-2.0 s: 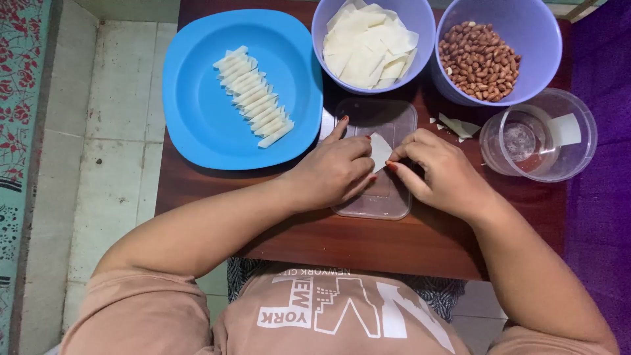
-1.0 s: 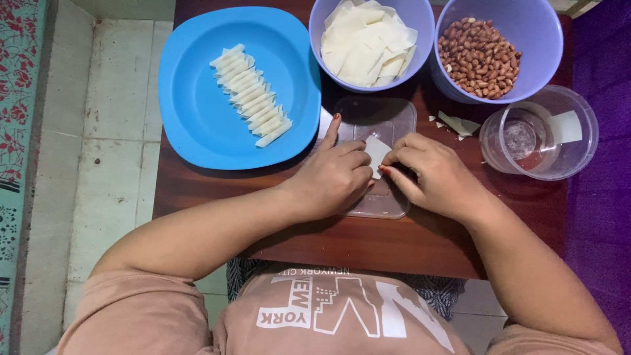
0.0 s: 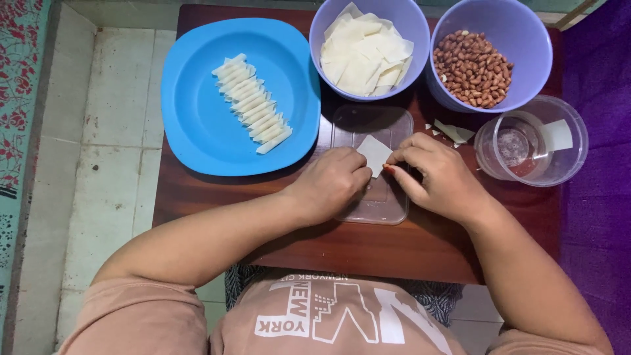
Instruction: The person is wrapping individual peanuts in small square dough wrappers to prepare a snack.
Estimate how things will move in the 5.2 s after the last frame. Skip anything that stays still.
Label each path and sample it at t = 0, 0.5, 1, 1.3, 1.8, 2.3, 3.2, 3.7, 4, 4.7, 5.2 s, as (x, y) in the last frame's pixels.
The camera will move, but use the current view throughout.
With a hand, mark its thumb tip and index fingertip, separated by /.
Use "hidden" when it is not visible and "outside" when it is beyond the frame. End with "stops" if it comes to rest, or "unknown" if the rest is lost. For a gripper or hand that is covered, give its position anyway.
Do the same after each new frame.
left hand: (368, 179)/(367, 175) (368, 178)/(368, 173) (367, 171)/(369, 169) (369, 167)/(365, 163) (369, 172)/(367, 168) (369, 170)/(368, 165) (370, 175)/(370, 166) (370, 171)/(367, 163) stops
right hand: (393, 170)/(392, 165) (389, 169)/(389, 163) (382, 169)/(380, 166) (381, 178)/(381, 169) (380, 175)/(378, 170) (380, 172)/(382, 169) (394, 168)/(382, 166) (397, 164)/(380, 158) (391, 169)/(384, 158) (381, 172)/(386, 170) (383, 173)/(384, 170)

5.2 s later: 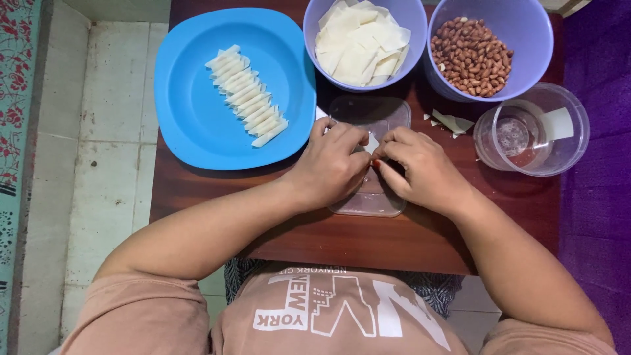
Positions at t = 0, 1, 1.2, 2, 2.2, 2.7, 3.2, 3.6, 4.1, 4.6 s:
small square dough wrapper: (371, 145) (375, 153) (376, 153) (373, 147) (373, 152) (371, 147) (370, 147) (371, 148) (371, 148) (381, 157)
right hand: (381, 165)/(382, 162) (395, 157)/(378, 153) (396, 156)/(380, 153) (382, 165)/(383, 156) (388, 159)/(378, 152) (380, 160)/(381, 154) (379, 161)/(383, 153) (380, 161)/(383, 153) (382, 161)/(380, 154) (579, 144)/(564, 113)

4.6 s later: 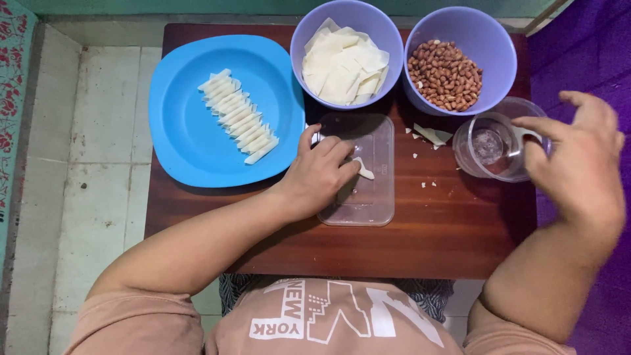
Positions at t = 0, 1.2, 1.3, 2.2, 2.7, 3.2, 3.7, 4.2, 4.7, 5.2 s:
left hand: (348, 172)/(353, 165) (341, 174)/(346, 171) (342, 175)/(348, 171) (347, 167)/(348, 169) (347, 166)/(348, 169) (347, 166)/(347, 168) (357, 176)/(354, 163) (365, 186)/(357, 158) (358, 175)/(363, 151) (352, 162)/(363, 154)
right hand: (539, 150)/(524, 123) (505, 148)/(488, 135) (492, 153)/(478, 139) (380, 169)/(363, 167) (378, 172)/(367, 170) (377, 167)/(362, 163) (398, 157)/(372, 152) (402, 153)/(376, 148) (401, 153)/(378, 149) (403, 158)/(378, 150)

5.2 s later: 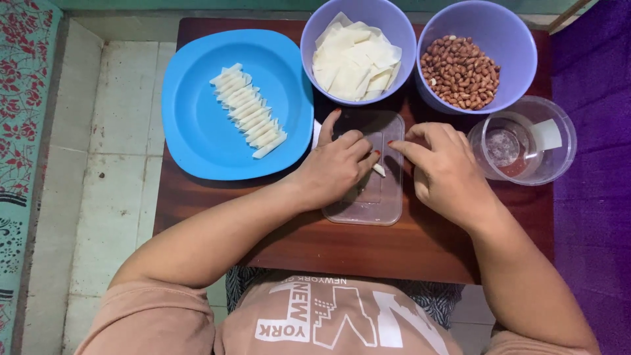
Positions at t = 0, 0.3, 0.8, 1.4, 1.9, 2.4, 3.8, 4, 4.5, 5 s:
small square dough wrapper: (378, 168) (386, 156) (380, 173) (379, 179) (379, 178) (378, 176) (220, 63) (223, 67) (223, 68) (218, 70)
left hand: (366, 159)/(377, 151) (373, 165)/(387, 148) (365, 182)/(376, 137) (355, 182)/(379, 141) (363, 184)/(375, 140) (361, 182)/(376, 142) (214, 70)/(213, 36) (211, 66)/(214, 37) (211, 74)/(220, 46) (291, 80)/(299, 65)
right hand: (419, 157)/(393, 147) (428, 148)/(403, 129) (377, 186)/(380, 146) (375, 185)/(376, 152) (379, 175)/(370, 163) (379, 176)/(373, 163) (381, 183)/(377, 155) (383, 184)/(376, 155) (385, 184)/(373, 161) (371, 198)/(358, 186)

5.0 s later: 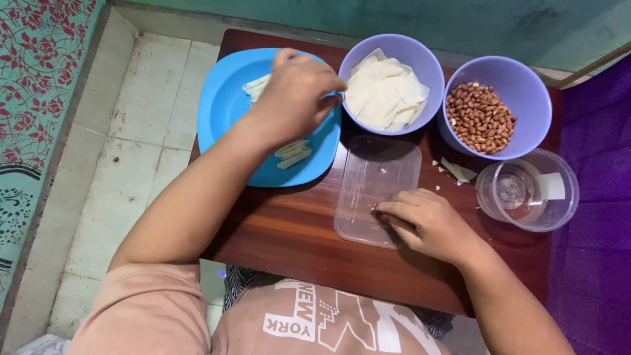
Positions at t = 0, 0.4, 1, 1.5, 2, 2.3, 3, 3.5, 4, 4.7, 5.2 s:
small square dough wrapper: hidden hidden (369, 57) (384, 54) (401, 51) (397, 173) (389, 191) (394, 193) stops
left hand: (332, 103)/(342, 90) (371, 63)/(369, 64) (354, 58)/(369, 48) (387, 35)/(386, 33) (377, 37)/(387, 35) (379, 164)/(393, 157) (394, 233)/(393, 208) (391, 228)/(393, 206) (385, 233)/(390, 207) (389, 235)/(395, 209) (385, 236)/(403, 209)
right hand: (389, 221)/(379, 208) (389, 225)/(380, 213) (389, 225)/(381, 214) (393, 222)/(385, 210) (401, 220)/(393, 208) (422, 188)/(422, 172) (400, 200)/(403, 197) (440, 207)/(435, 196) (522, 124)/(514, 105) (509, 114)/(499, 94) (525, 117)/(504, 98)

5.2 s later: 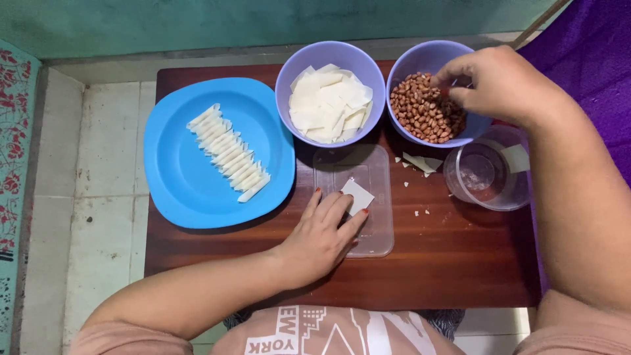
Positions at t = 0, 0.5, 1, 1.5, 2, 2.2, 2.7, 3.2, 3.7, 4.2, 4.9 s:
small square dough wrapper: (356, 196) (352, 197) (354, 196) (350, 199) (350, 195) (352, 196) (345, 193) stops
reddish-brown peanut: hidden hidden hidden hidden hidden (444, 99) (348, 206) hidden hidden hidden hidden
left hand: (352, 241)/(364, 211) (350, 240)/(362, 211) (354, 239)/(359, 211) (348, 227)/(348, 207) (348, 221)/(346, 205) (345, 217)/(348, 188) (344, 222)/(341, 203) (343, 214)/(342, 201) (345, 211)/(347, 204) stops
right hand: (464, 95)/(441, 80) (442, 109)/(431, 99) (452, 118)/(443, 104) (454, 116)/(440, 106) (446, 118)/(441, 107) (451, 105)/(456, 93) (357, 203)/(350, 200) (352, 206)/(347, 206) stops

